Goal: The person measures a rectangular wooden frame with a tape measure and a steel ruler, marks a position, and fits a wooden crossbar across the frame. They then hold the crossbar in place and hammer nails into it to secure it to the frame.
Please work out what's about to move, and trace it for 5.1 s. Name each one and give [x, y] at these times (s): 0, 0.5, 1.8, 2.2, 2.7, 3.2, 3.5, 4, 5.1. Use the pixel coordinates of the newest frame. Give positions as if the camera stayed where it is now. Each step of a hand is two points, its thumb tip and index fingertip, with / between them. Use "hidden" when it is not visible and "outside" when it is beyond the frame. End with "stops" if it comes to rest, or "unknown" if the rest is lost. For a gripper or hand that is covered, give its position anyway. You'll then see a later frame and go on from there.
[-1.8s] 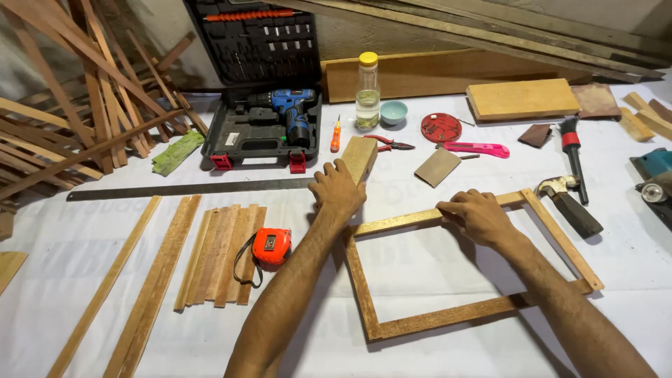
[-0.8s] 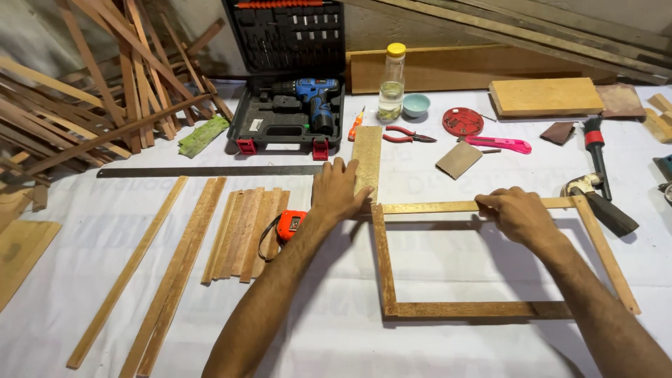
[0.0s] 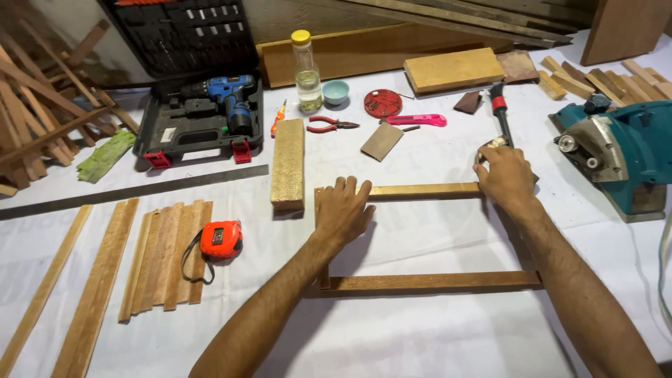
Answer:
rectangular wooden frame: [425, 236] [407, 228] [411, 207] [409, 207] [414, 204] [427, 202] [419, 200] stops
claw hammer: [509, 163] [510, 158] [541, 184] stops
left hand: [371, 209]/[362, 186] [409, 185]/[404, 180] [324, 205]/[308, 178] [325, 199]/[312, 177] [327, 201]/[310, 181] [335, 189]/[320, 184] [336, 161]/[330, 154] [357, 121]/[354, 113] [362, 120]/[361, 105]
right hand: [475, 168]/[481, 152] [505, 162]/[515, 155] [489, 175]/[496, 176] [491, 180]/[497, 169] [490, 178]/[497, 167] [439, 174]/[440, 161] [385, 136]/[382, 128] [368, 109]/[366, 102] [369, 110]/[368, 108]

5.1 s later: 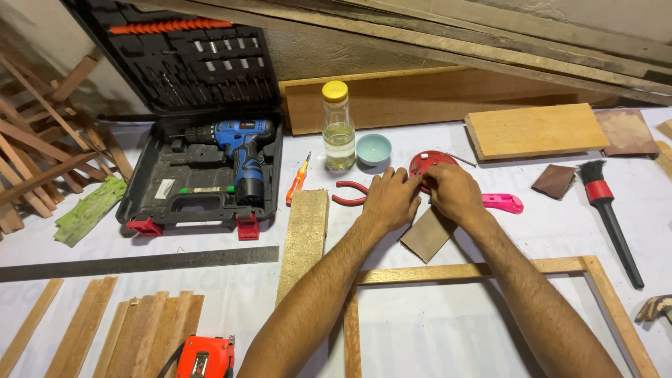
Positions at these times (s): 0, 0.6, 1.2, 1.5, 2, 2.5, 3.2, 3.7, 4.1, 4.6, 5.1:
orange tape measure: [205, 359] [205, 359] [205, 359] [205, 359] [205, 359] [205, 359] [205, 359] [205, 359] [205, 359] [219, 353] [251, 331]
left hand: [417, 199]/[417, 178] [422, 200]/[423, 181] [399, 261]/[399, 244] [332, 314]/[333, 296] [271, 324]/[272, 307] [330, 266]/[331, 252] [384, 196]/[383, 190] [362, 191]/[360, 186] [272, 268]/[271, 255] outside/[214, 343] outside/[226, 332]
right hand: [428, 184]/[427, 181] [442, 168]/[442, 158] [416, 225]/[413, 219] [342, 282]/[342, 271] [304, 302]/[298, 286] [350, 251]/[348, 241] [415, 162]/[424, 161] [410, 159]/[415, 157] [351, 223]/[345, 218] [244, 377]/[253, 340] outside/[239, 328]

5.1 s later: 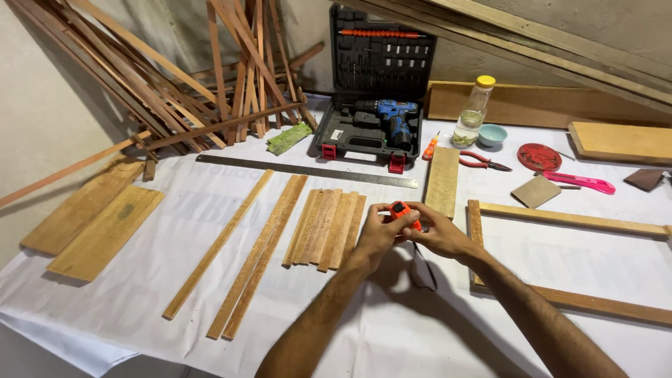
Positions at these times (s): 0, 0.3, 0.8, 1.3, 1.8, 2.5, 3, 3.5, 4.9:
orange tape measure: [405, 216] [465, 226] [538, 224] [516, 211] [540, 219] [557, 229] [558, 227] [555, 229] [570, 228]
left hand: [415, 217]/[393, 209] [445, 205]/[449, 218] [489, 193]/[478, 199] [477, 204]/[477, 201] [478, 205]/[475, 204] [512, 208]/[512, 207] [506, 207]/[510, 206] [509, 211]/[510, 208] [512, 211]/[507, 206]
right hand: [403, 234]/[402, 209] [462, 237]/[456, 220] [538, 236]/[520, 211] [524, 219]/[503, 204] [557, 229]/[530, 202] [571, 245]/[549, 206] [570, 246]/[547, 208] [568, 244]/[546, 207] [530, 220]/[529, 208]

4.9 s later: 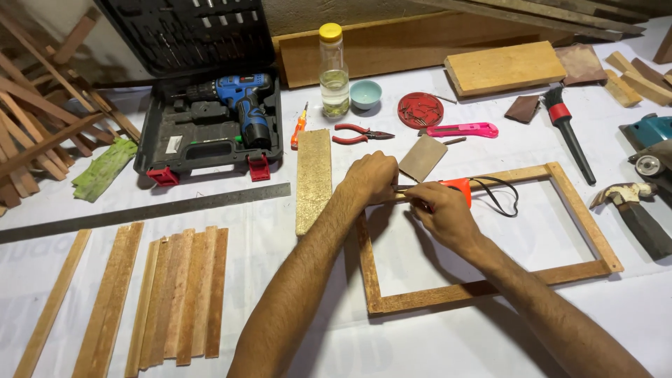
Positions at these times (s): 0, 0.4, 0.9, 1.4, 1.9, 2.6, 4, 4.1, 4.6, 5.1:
orange tape measure: [455, 192] [456, 199] [452, 201] [437, 208] [442, 211] [432, 220] [250, 272] [244, 273] [237, 274] [237, 274]
long steel ruler: [142, 214] [142, 214] [142, 214] [142, 214] [142, 214] [142, 214] [142, 214] [109, 216] [101, 209] [107, 208]
left hand: [394, 195]/[387, 188] [390, 194]/[388, 186] [392, 193]/[390, 179] [389, 194]/[390, 181] [387, 198]/[385, 191] [392, 204]/[393, 199] [245, 265]/[234, 248] [238, 257]/[226, 241] [187, 204]/[181, 186] [180, 199]/[173, 189]
right hand: [411, 207]/[407, 193] [407, 210]/[407, 197] [407, 204]/[414, 204] [419, 203]/[426, 192] [445, 183]/[443, 171] [436, 180]/[439, 178] [241, 206]/[239, 203] [235, 203]/[235, 194] [227, 196]/[230, 175] [220, 189]/[226, 181]

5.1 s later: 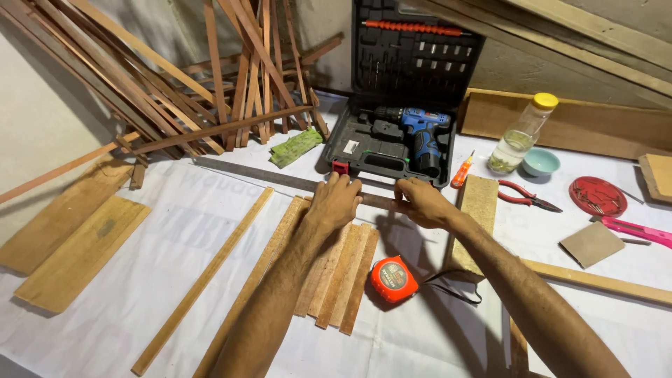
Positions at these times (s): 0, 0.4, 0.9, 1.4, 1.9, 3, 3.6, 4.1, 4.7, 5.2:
rectangular wooden frame: [614, 338] [614, 338] [614, 338] [614, 338] [614, 338] [614, 338] [614, 338] [649, 362] [653, 358] [654, 364]
long steel ruler: [299, 184] [343, 164] [398, 273] [546, 366] [557, 368] [556, 372] [557, 372] [556, 365] [560, 361] [565, 369]
left hand: [359, 199]/[356, 188] [406, 213]/[401, 189] [558, 291]/[532, 280] [592, 287]/[566, 291] [577, 309]/[552, 312] [567, 300]/[562, 278] [568, 301]/[560, 278] [508, 265]/[498, 251] [525, 294]/[505, 258] [528, 300]/[504, 263]
right hand: [394, 203]/[401, 198] [461, 225]/[470, 227] [626, 284]/[665, 277] [599, 303]/[583, 309] [573, 317]/[570, 319] [576, 319]/[566, 323] [577, 319]/[565, 325] [577, 319]/[564, 323] [592, 317]/[579, 323] [624, 308]/[635, 288]

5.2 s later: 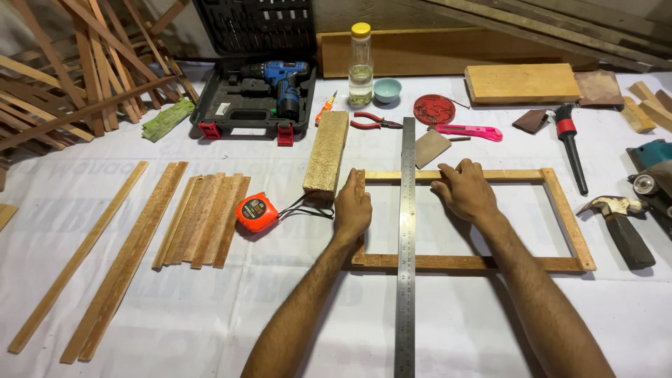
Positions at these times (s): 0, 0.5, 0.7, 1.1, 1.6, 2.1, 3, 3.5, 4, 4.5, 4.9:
left hand: [367, 195]/[350, 171] [364, 194]/[351, 170] [364, 196]/[353, 171] [364, 197]/[351, 171] [384, 187]/[380, 163] [394, 185]/[397, 176] [391, 182]/[387, 172] [396, 184]/[392, 171] [395, 184]/[391, 172] [396, 191]/[392, 175] [399, 207]/[392, 178]
right hand: [436, 181]/[443, 165] [429, 186]/[437, 174] [429, 185]/[436, 172] [430, 188]/[437, 174] [412, 199]/[416, 202] [407, 199]/[409, 201] [402, 198]/[404, 204] [404, 198]/[406, 207] [403, 199]/[405, 208] [402, 201]/[407, 210] [423, 175]/[418, 168]

